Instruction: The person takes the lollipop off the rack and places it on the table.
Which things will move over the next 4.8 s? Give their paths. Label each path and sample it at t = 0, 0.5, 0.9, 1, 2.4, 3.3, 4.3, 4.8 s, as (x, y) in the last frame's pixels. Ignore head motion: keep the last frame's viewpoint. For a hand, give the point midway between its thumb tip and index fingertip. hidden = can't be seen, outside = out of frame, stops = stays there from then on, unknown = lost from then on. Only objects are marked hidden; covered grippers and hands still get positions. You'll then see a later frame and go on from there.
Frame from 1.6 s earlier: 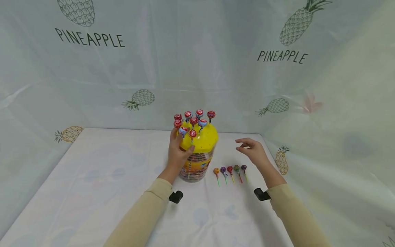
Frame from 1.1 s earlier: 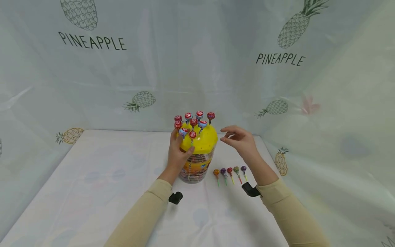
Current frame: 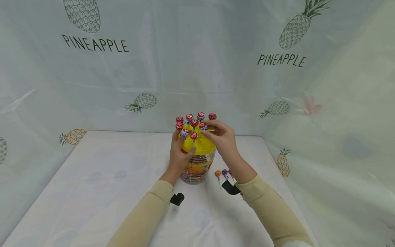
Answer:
blue and red lollipop: (203, 128) (211, 132) (223, 145) (225, 147) (253, 170) stops
right hand: (203, 127) (211, 130) (223, 144) (225, 147) (254, 168) (256, 171) (255, 171) (258, 167)

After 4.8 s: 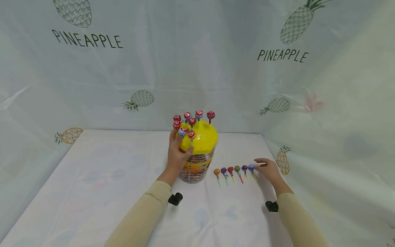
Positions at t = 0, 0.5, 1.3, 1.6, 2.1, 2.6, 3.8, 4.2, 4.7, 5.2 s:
dark red lollipop: (210, 117) (210, 117) (210, 117) (210, 117) (209, 117) (209, 117) (239, 148) (244, 159) (252, 165) (257, 169)
right hand: (258, 166) (253, 152) (226, 131) (219, 121) (209, 115) (209, 115) (242, 145) (246, 156) (253, 163) (259, 167)

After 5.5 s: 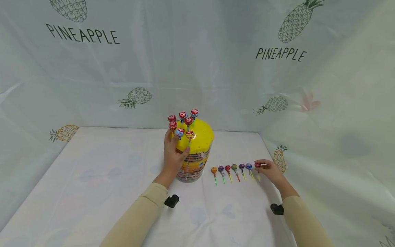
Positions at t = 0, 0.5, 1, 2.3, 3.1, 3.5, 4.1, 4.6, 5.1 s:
lollipop jar with yellow rack lid: (193, 151) (192, 151) (193, 151) (191, 155) (181, 160) (179, 161) stops
left hand: (187, 141) (187, 141) (187, 141) (188, 147) (186, 159) (181, 166) (159, 157) (165, 137) (166, 141)
right hand: (258, 167) (259, 166) (258, 167) (250, 160) (216, 155) (202, 141) (189, 120) (182, 119) (189, 115)

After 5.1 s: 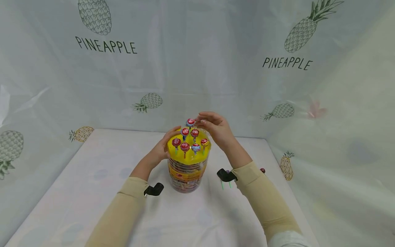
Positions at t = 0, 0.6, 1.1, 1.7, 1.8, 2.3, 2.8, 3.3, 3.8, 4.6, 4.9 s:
blue and red lollipop: (191, 124) (193, 119) (215, 127) (230, 167) (230, 171) (229, 187) (227, 191) stops
right hand: (200, 118) (193, 116) (217, 124) (230, 165) (230, 170) (229, 186) (228, 192) stops

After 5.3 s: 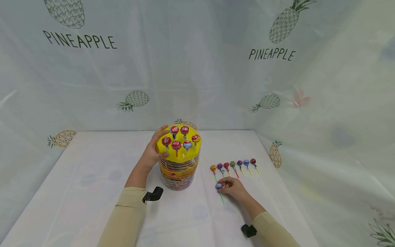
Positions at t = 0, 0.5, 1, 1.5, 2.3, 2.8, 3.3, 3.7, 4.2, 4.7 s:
orange and red lollipop: (196, 140) (196, 140) (196, 140) (196, 140) (196, 140) (196, 140) (199, 137) (208, 143) (218, 157) (228, 169)
right hand: (220, 189) (219, 189) (220, 189) (222, 180) (205, 144) (197, 141) (200, 136) (209, 142) (219, 155) (228, 170)

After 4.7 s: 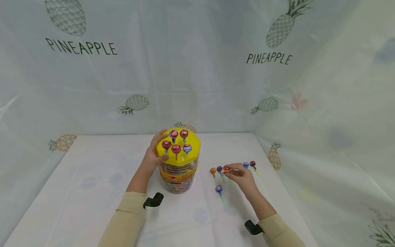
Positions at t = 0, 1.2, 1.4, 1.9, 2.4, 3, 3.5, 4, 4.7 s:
orange and red lollipop: (227, 172) (228, 188) stops
blue and red lollipop: (187, 149) (187, 149) (187, 149) (187, 149) (187, 149) (187, 149) (187, 149) (188, 149) (201, 149)
right hand: (228, 172) (229, 188) (228, 188) (228, 188) (230, 180) (213, 157) (194, 154) (189, 151) (203, 149)

